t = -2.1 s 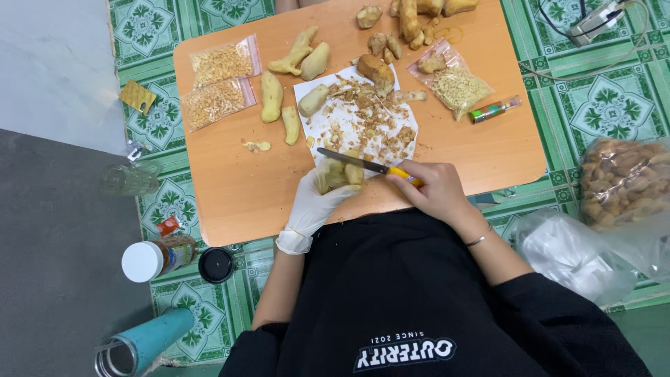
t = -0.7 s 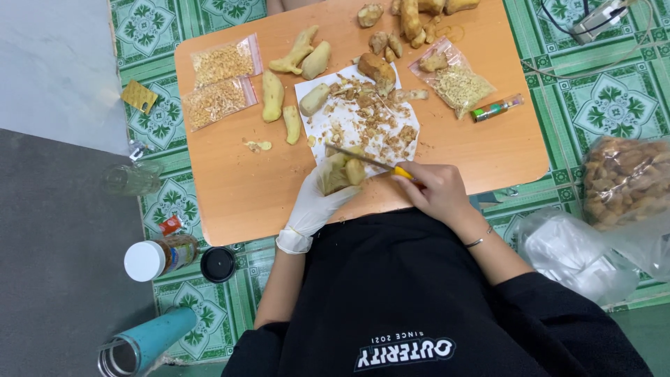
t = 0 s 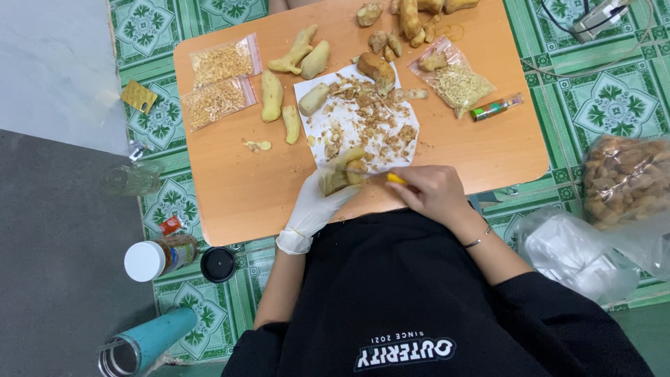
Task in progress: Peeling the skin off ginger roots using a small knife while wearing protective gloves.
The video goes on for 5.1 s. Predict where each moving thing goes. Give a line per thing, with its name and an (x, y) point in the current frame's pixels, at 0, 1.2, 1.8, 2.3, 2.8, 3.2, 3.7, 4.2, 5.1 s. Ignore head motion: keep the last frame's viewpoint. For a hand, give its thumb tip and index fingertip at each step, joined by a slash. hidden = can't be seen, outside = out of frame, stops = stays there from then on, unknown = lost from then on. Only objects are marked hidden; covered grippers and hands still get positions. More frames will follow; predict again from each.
left hand: (364, 190)/(356, 161) (356, 180)/(348, 155) (365, 191)/(354, 160) (362, 189)/(353, 163) (362, 196)/(353, 166) (360, 187)/(341, 151) stops

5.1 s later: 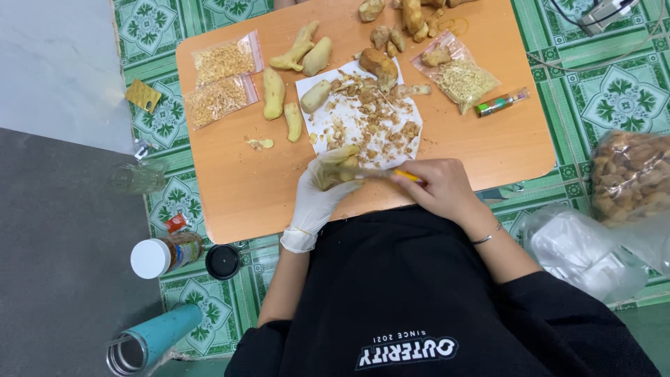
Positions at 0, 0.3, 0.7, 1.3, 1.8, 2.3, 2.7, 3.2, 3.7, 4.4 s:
yellow-handled knife: (377, 173) (379, 174) (382, 170) (385, 179) (383, 174) (383, 171) (384, 182) (384, 183) (381, 182) (386, 185)
left hand: (358, 182)/(343, 151) (361, 184)/(347, 151) (362, 183)/(346, 151) (364, 191)/(354, 149) stops
right hand: (397, 177)/(399, 178) (397, 180)/(400, 181) (401, 174)/(403, 179) (400, 180)/(401, 180) (397, 180)/(400, 183) (399, 177)/(399, 180) (402, 185)/(405, 191) (403, 184)/(409, 195) stops

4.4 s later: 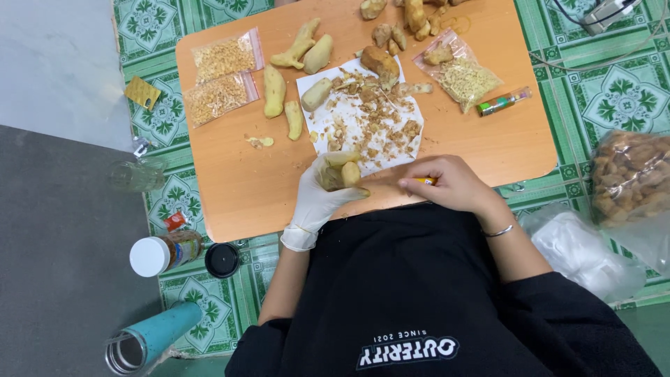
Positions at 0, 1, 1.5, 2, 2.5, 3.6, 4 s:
yellow-handled knife: (387, 183) (378, 182) (380, 182) (382, 176) (383, 173) (382, 165) (383, 180)
right hand: (405, 186)/(412, 195) (396, 187)/(394, 174) (395, 188)/(395, 177) (397, 185)/(398, 177) (400, 183)/(397, 171) (403, 176)/(401, 166) (393, 188)/(397, 178)

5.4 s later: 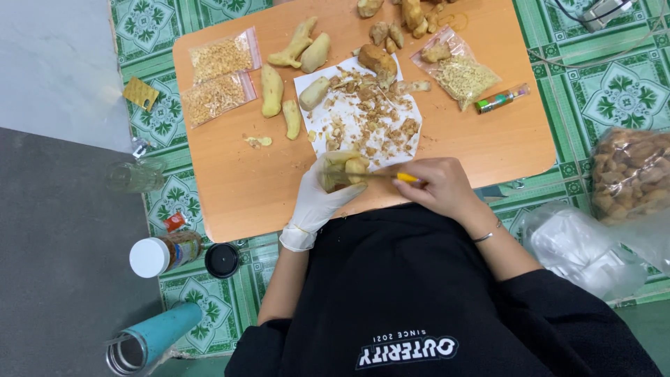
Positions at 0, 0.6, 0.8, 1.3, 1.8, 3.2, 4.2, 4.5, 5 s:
yellow-handled knife: (380, 175) (383, 177) (383, 177) (385, 164) (382, 167) (378, 176) (386, 148) (370, 166) (385, 143)
partly peeled ginger root: (347, 171) (345, 169) (345, 169) (337, 167) (344, 169) (347, 166) (336, 160) (339, 160) (342, 162)
left hand: (364, 191)/(351, 157) (361, 185)/(347, 155) (362, 185)/(347, 155) (356, 182)/(332, 148) (363, 181)/(351, 161) (365, 184)/(358, 147) (354, 172)/(341, 132) (351, 176)/(342, 139) (355, 176)/(350, 140)
right hand: (394, 183)/(398, 179) (395, 183)/(401, 180) (394, 182)/(396, 179) (402, 173)/(408, 174) (399, 175)/(407, 176) (390, 181)/(395, 178) (403, 164)/(404, 155) (394, 175)/(393, 163) (403, 162)/(403, 149)

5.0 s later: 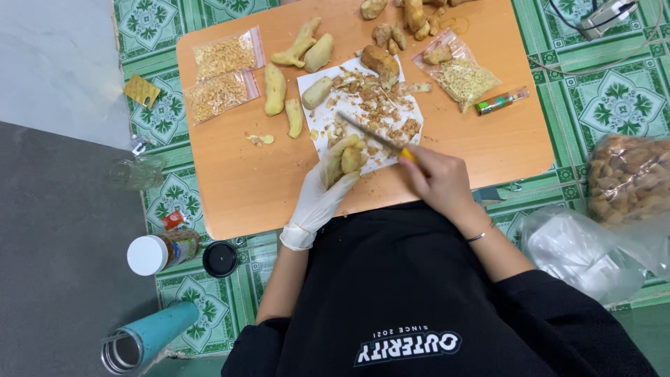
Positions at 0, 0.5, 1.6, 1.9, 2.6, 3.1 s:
yellow-handled knife: (387, 143) (389, 152) (386, 159) (379, 151) (382, 157) (382, 156)
left hand: (357, 175)/(353, 139) (355, 174)/(351, 141) (376, 187)/(360, 159) (378, 184)/(363, 152) (355, 172)/(341, 135) (358, 176)/(348, 143)

